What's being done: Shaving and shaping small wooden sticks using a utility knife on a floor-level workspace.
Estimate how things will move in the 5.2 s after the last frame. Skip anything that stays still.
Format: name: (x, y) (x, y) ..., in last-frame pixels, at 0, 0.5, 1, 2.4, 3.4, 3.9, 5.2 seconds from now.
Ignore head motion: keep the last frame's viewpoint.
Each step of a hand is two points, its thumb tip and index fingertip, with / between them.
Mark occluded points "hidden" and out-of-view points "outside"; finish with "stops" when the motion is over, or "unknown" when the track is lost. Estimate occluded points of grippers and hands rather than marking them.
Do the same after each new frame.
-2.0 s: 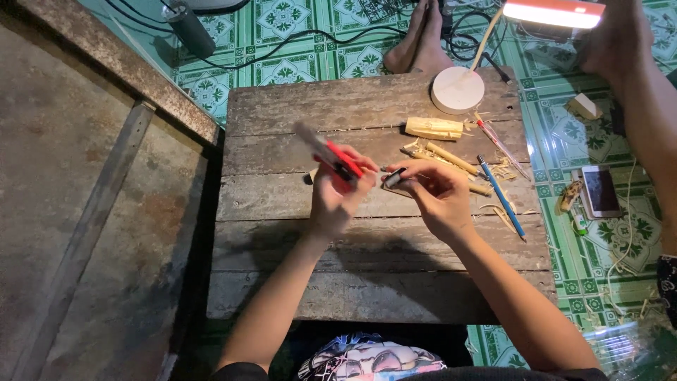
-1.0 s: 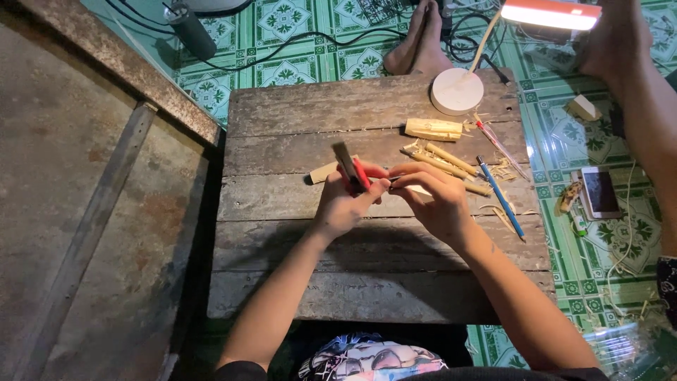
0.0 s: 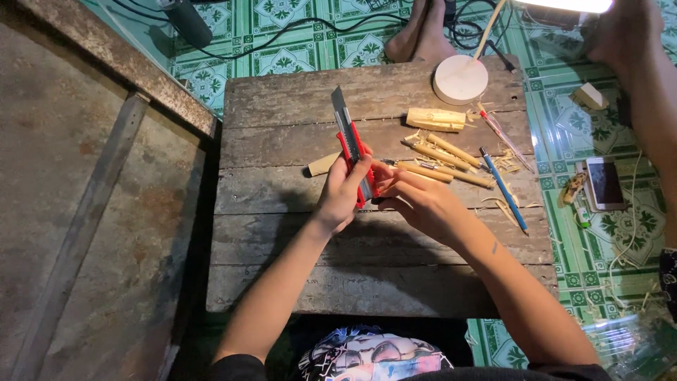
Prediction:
red utility knife: (352, 151) (352, 155) (355, 152) (323, 146) (338, 161) (335, 172) (339, 159)
black knife end cap: (378, 200) (370, 205) (371, 206) (365, 194) (390, 170) stops
left hand: (367, 154)/(371, 151) (364, 153)/(368, 152) (373, 154)/(377, 152) (346, 151)/(351, 142) (378, 170)/(354, 156) (378, 177)/(354, 165) (382, 174)/(368, 151)
right hand: (376, 203)/(382, 198) (369, 208)/(376, 205) (372, 209)/(374, 203) (366, 204)/(370, 177) (388, 178)/(389, 158) (388, 181)/(392, 165) (394, 178)/(389, 161)

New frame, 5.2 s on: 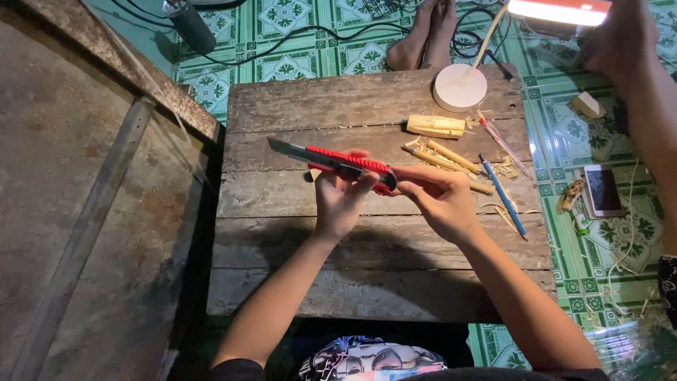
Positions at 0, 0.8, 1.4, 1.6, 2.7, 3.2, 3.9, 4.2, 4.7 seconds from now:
red utility knife: (341, 164) (349, 159) (350, 159) (351, 157) (349, 153) (352, 154) (355, 162) (354, 166) (350, 161)
left hand: (383, 179)/(369, 157) (394, 189)/(377, 157) (394, 186)/(379, 158) (390, 186)/(378, 157) (388, 184)/(376, 157) (386, 184)/(375, 158) (395, 178)/(382, 159) (395, 176)/(386, 158) (397, 173)/(387, 155)

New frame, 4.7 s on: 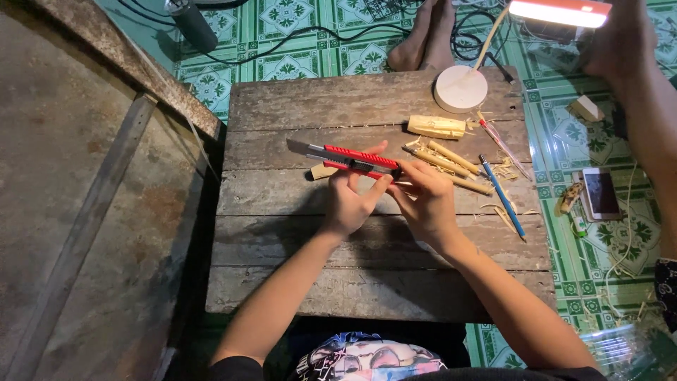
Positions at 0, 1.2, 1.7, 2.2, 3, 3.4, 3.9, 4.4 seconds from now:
red utility knife: (351, 161) (325, 185) (321, 186) (320, 185) (381, 165) (388, 171) (382, 172) (377, 166)
black knife end cap: (397, 173) (363, 206) (358, 203) (361, 206) hidden hidden hidden hidden
left hand: (398, 173)/(388, 155) (349, 171)/(347, 198) (328, 163)/(332, 188) (324, 168)/(332, 193) (372, 150)/(390, 152) (390, 175)/(397, 154) (378, 168)/(385, 145) (366, 158)/(376, 140)
right hand: (388, 183)/(392, 158) (345, 215)/(346, 200) (347, 213)/(342, 189) (354, 214)/(347, 198) (373, 183)/(370, 187) (395, 170)/(389, 202) (389, 178)/(381, 191) (381, 199)/(371, 171)

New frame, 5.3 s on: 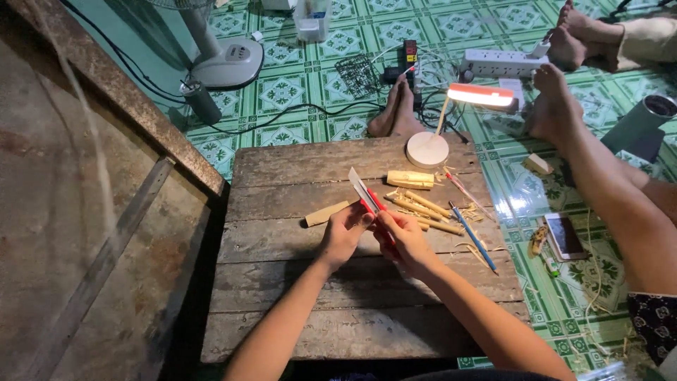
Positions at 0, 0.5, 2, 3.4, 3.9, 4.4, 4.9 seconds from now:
red utility knife: (372, 206) (379, 195) (385, 214) stops
tapered wooden stick: (327, 213) hidden (341, 208) (353, 210) stops
left hand: (380, 211)/(384, 205) (341, 199)/(339, 183) (360, 218)/(353, 204) (381, 220)/(368, 218) (383, 217)/(370, 218) (382, 217)/(368, 220) (378, 218)/(364, 222)
right hand: (380, 209)/(378, 227) (382, 215)/(380, 182) (391, 218)/(382, 202) (391, 226)/(400, 219) (394, 221)/(402, 218) stops

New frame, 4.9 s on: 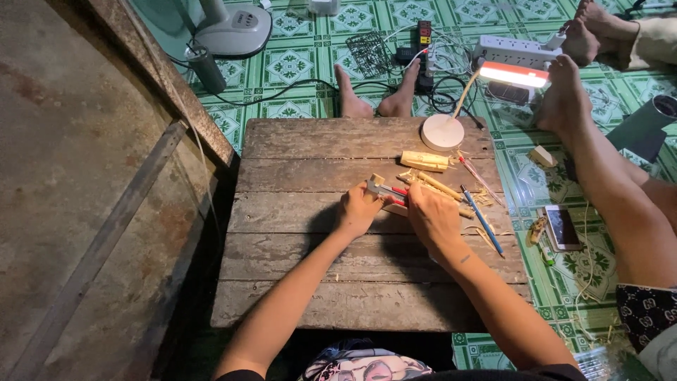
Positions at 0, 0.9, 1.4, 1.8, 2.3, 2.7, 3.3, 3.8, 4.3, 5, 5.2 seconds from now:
red utility knife: (396, 195) (400, 191) (396, 192) (392, 195) (396, 191) (399, 187) (392, 191) (414, 176) (393, 192) (410, 175) (391, 191)
left hand: (392, 196)/(377, 200) (391, 195)/(377, 196) (388, 194)/(375, 191) (387, 190)/(374, 189) (389, 183)/(374, 190) (391, 184)/(378, 186) (390, 187)/(381, 187) (385, 183)/(380, 187) (389, 184)/(384, 184) (382, 185)/(374, 189) (377, 189)/(371, 196)
right hand: (411, 198)/(417, 201) (411, 202)/(420, 199) (397, 206)/(408, 194) (397, 211)/(408, 200) (396, 205)/(413, 203) (398, 201)/(417, 201) (394, 207)/(409, 202) (410, 188)/(431, 192) (396, 206)/(410, 201) (408, 188)/(428, 192) (392, 205)/(411, 204)

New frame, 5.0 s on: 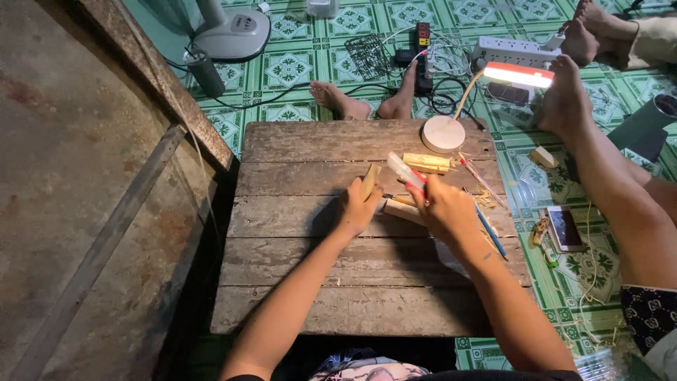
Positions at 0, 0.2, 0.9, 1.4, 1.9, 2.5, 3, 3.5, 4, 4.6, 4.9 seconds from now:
red utility knife: (411, 178) (392, 194) (393, 195) (407, 187) (405, 190) (410, 185) (402, 189) (403, 184) (414, 179) (403, 193) (409, 183)
left hand: (383, 188)/(375, 192) (377, 192)/(371, 199) (377, 194)/(376, 200) (379, 194)/(375, 199) (383, 192)/(377, 196) (378, 189)/(370, 188) (381, 190)/(371, 189) (382, 185)/(370, 186) (384, 193)/(371, 191) (382, 187)/(381, 193) (367, 178)/(369, 178)
right hand: (409, 191)/(429, 195) (393, 208)/(413, 207) (394, 211)/(412, 207) (407, 204)/(422, 199) (404, 202)/(424, 205) (406, 198)/(427, 200) (402, 202)/(420, 200) (402, 197)/(422, 198) (412, 192)/(432, 195) (400, 205)/(416, 204) (407, 195)/(423, 195)

